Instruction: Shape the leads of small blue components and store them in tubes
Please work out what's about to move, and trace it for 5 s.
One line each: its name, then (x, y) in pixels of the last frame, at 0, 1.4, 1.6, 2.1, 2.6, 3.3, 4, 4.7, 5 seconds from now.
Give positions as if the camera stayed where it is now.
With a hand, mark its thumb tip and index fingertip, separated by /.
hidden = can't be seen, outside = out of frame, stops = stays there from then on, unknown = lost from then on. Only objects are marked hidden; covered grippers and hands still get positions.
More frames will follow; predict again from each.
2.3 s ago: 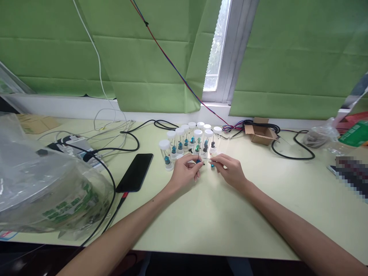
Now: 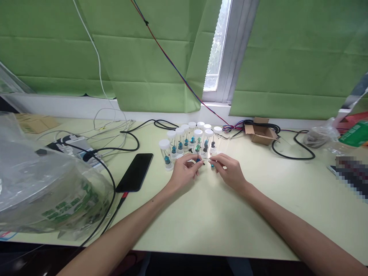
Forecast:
thin metal hex key: (207, 159) (206, 161) (207, 161) (208, 162) (208, 162) (208, 162) (211, 158) (208, 167) (208, 170)
right hand: (212, 161)/(209, 164) (209, 163)/(211, 170) (208, 162)/(211, 170) (209, 161)/(215, 170) (209, 160)/(214, 170) (209, 160)/(214, 172) (212, 157)/(215, 170) (209, 169)/(213, 174) (209, 171)/(213, 175)

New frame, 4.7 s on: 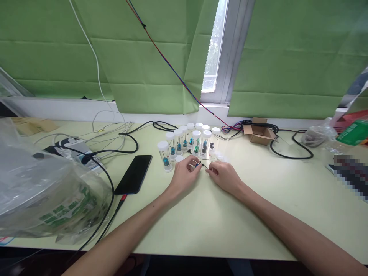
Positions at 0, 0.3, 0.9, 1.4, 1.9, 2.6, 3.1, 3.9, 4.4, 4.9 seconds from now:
right hand: (208, 170)/(212, 175) (207, 172)/(212, 176) (208, 168)/(210, 170) (204, 172)/(197, 167) (204, 171)/(199, 173) (205, 171)/(199, 173) (207, 164)/(204, 164) (208, 162)/(208, 160) (207, 164)/(206, 159) (207, 165)/(204, 161)

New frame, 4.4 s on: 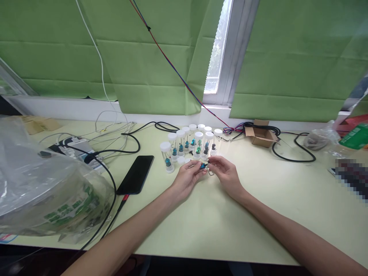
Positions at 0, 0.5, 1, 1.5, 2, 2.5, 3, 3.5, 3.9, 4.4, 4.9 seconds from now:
left hand: (202, 162)/(202, 163) (204, 161)/(202, 162) (206, 163)/(205, 160) (207, 166)/(206, 162) (208, 167)/(206, 163) stops
right hand: (209, 165)/(208, 160) (209, 166)/(206, 162) (209, 167)/(207, 161) (208, 167)/(208, 163) (210, 165)/(208, 165) (211, 164)/(210, 166) (212, 162)/(210, 169) (208, 167)/(206, 165) (208, 166)/(207, 170) (210, 163)/(210, 175) (210, 162)/(208, 176)

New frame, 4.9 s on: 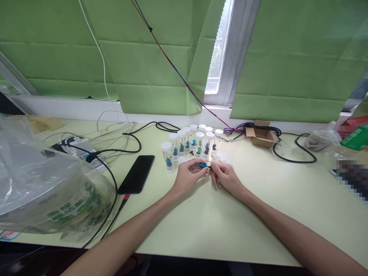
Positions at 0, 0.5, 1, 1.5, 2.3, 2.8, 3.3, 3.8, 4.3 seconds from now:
right hand: (211, 162)/(209, 176) (209, 167)/(209, 164) (210, 165)/(210, 167) (211, 164)/(210, 173) (211, 162)/(211, 176) (208, 167)/(208, 166) (209, 165)/(209, 173) (212, 163)/(212, 177) (212, 162)/(213, 180)

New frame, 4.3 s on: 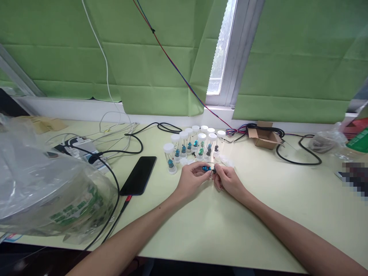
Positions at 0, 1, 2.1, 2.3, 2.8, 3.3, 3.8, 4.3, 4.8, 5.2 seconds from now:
right hand: (215, 163)/(216, 182) (214, 166)/(215, 177) (212, 169)/(211, 168) (212, 169)/(212, 171) (214, 166)/(215, 177) (215, 164)/(216, 182) (213, 166)/(212, 168) (212, 167)/(213, 174) (215, 164)/(215, 178) (216, 163)/(215, 181)

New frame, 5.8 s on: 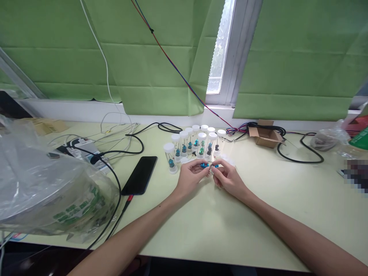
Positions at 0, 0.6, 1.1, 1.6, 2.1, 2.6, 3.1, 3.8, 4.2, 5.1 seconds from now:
right hand: (212, 168)/(212, 169) (215, 164)/(215, 177) (215, 164)/(214, 177) (212, 167)/(212, 174) (214, 165)/(215, 179) (212, 167)/(212, 169) (214, 165)/(216, 177) (213, 165)/(212, 171) (213, 167)/(212, 171) (215, 163)/(219, 182)

